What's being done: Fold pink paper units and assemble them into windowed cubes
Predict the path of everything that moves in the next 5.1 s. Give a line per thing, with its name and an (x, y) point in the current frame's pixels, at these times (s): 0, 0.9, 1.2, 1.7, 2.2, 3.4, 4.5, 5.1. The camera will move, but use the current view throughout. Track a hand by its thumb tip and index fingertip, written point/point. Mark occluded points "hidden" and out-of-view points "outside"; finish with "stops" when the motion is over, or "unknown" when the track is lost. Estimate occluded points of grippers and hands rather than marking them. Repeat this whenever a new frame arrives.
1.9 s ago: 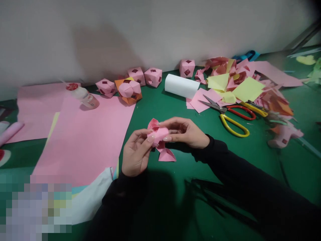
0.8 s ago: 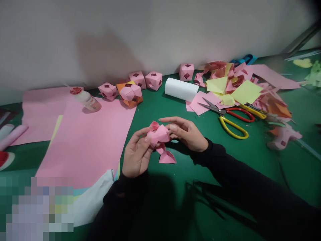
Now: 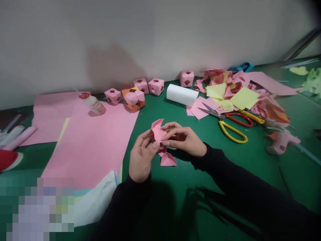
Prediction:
pink paper partial cube assembly: (159, 133) (153, 147) (156, 149) (162, 143) (156, 139) (155, 137) (158, 141) (157, 140)
folded pink paper unit: (168, 160) (168, 160) (168, 160) (168, 160) (168, 160) (172, 136) (177, 141) (176, 140)
left hand: (159, 141)/(153, 131) (160, 145)/(155, 141) (162, 147)/(158, 141) (155, 142)/(153, 129) (163, 147)/(152, 132) (158, 147)/(152, 130) (157, 147)/(154, 130) (153, 145)/(152, 131)
right hand: (165, 146)/(163, 140) (168, 130)/(166, 131) (163, 141)/(161, 136) (168, 137)/(167, 132) (177, 120)/(165, 127) (176, 134)/(176, 130) (178, 135)/(173, 127) (179, 134)/(173, 128)

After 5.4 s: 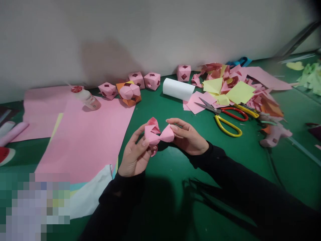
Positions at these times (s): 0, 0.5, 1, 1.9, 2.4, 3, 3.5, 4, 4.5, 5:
right hand: (171, 129)/(168, 123) (172, 126)/(169, 122) (171, 128)/(169, 123) (170, 132)/(166, 125) (171, 131)/(171, 130) (169, 131)/(166, 130) (167, 134)/(164, 123) (165, 136)/(161, 125) stops

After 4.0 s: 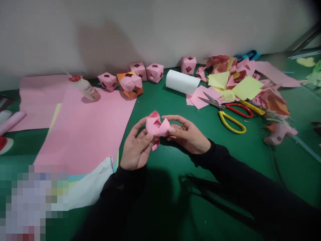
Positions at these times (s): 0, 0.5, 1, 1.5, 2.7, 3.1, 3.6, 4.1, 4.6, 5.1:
pink paper partial cube assembly: (153, 127) (153, 127) (153, 128) (151, 128) (138, 138) (149, 137) (151, 135) (152, 135) (154, 136) (155, 136)
folded pink paper unit: (165, 127) (164, 128) (163, 126) (162, 130) (166, 133) (168, 137) (168, 131) (168, 130) (168, 129) (169, 125)
left hand: (151, 134)/(147, 119) (153, 134)/(149, 119) (148, 132)/(147, 118) (154, 138)/(149, 117) (132, 129)/(136, 142) (146, 130)/(151, 141) (152, 135)/(149, 140) (152, 136)/(151, 139) (155, 137)/(154, 141) (156, 137)/(155, 139)
right hand: (168, 130)/(164, 119) (168, 131)/(164, 120) (169, 128)/(164, 120) (167, 135)/(162, 125) (169, 130)/(170, 133) (171, 125)/(164, 129) (170, 129)/(166, 121) (170, 129)/(166, 120) (170, 130)/(167, 121) (172, 127)/(165, 119)

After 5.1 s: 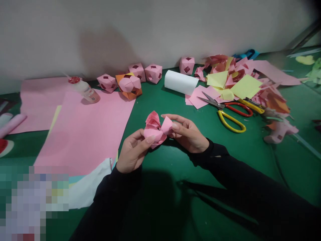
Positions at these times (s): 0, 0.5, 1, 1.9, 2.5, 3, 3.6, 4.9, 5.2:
pink paper partial cube assembly: (153, 136) (153, 137) (153, 136) (155, 141) (154, 141) (154, 126) (158, 134) (153, 128) (153, 129)
folded pink paper unit: (167, 125) (167, 126) (166, 132) (167, 136) (166, 136) (165, 123) (167, 132) (163, 126) (164, 127)
left hand: (155, 137)/(154, 139) (156, 139)/(152, 142) (156, 142)/(151, 141) (159, 150)/(155, 146) (159, 148)/(154, 145) (155, 139)/(148, 120) (158, 140)/(154, 124) (157, 135)/(147, 119) (151, 133)/(145, 119)
right hand: (170, 127)/(164, 119) (169, 128)/(166, 120) (169, 131)/(168, 125) (171, 140)/(169, 142) (168, 139)/(166, 137) (168, 115)/(169, 128) (166, 128)/(161, 119) (163, 137)/(159, 118) (163, 135)/(159, 117)

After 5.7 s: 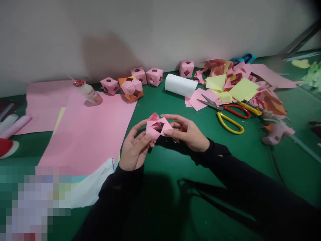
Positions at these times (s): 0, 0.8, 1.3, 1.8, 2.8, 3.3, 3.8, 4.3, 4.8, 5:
pink paper partial cube assembly: (154, 129) (154, 129) (156, 129) (157, 129) (156, 130) (156, 130) (157, 135) (155, 139) (156, 138) (157, 138)
folded pink paper unit: (167, 127) (166, 126) (166, 126) (166, 126) (165, 126) (166, 126) (167, 130) (164, 134) stops
left hand: (152, 134)/(148, 122) (155, 134)/(148, 122) (158, 135)/(148, 121) (161, 137)/(149, 122) (158, 136)/(147, 123) (158, 136)/(148, 123) (148, 131)/(153, 124) (154, 132)/(152, 137) (156, 134)/(155, 139) (153, 134)/(150, 142)
right hand: (164, 134)/(161, 118) (163, 134)/(163, 117) (162, 137)/(162, 118) (163, 138)/(162, 118) (166, 132)/(161, 116) (165, 133)/(162, 118) (168, 136)/(160, 121) (164, 143)/(154, 126) (165, 135)/(155, 123) (168, 131)/(156, 122)

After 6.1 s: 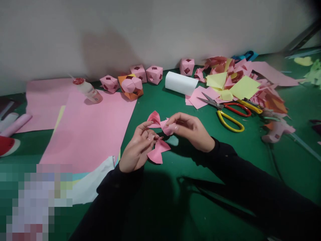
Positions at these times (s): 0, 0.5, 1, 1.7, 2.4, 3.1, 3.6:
pink paper partial cube assembly: (156, 155) (159, 143) (160, 139) (156, 139) (158, 139) (157, 141) (152, 139)
folded pink paper unit: (167, 127) (176, 122) (176, 122) (173, 132) (171, 134) (168, 135) (174, 129)
left hand: (155, 135)/(153, 123) (149, 130)/(152, 122) (160, 144)/(158, 141) (151, 135)/(158, 133) (153, 135)/(161, 132) (154, 138)/(160, 136) (146, 133)/(154, 134)
right hand: (168, 129)/(167, 129) (164, 151)/(163, 150) (167, 140)/(164, 136) (172, 123)/(167, 120) (169, 123)/(164, 121) (168, 124)/(162, 122) (173, 127)/(165, 123)

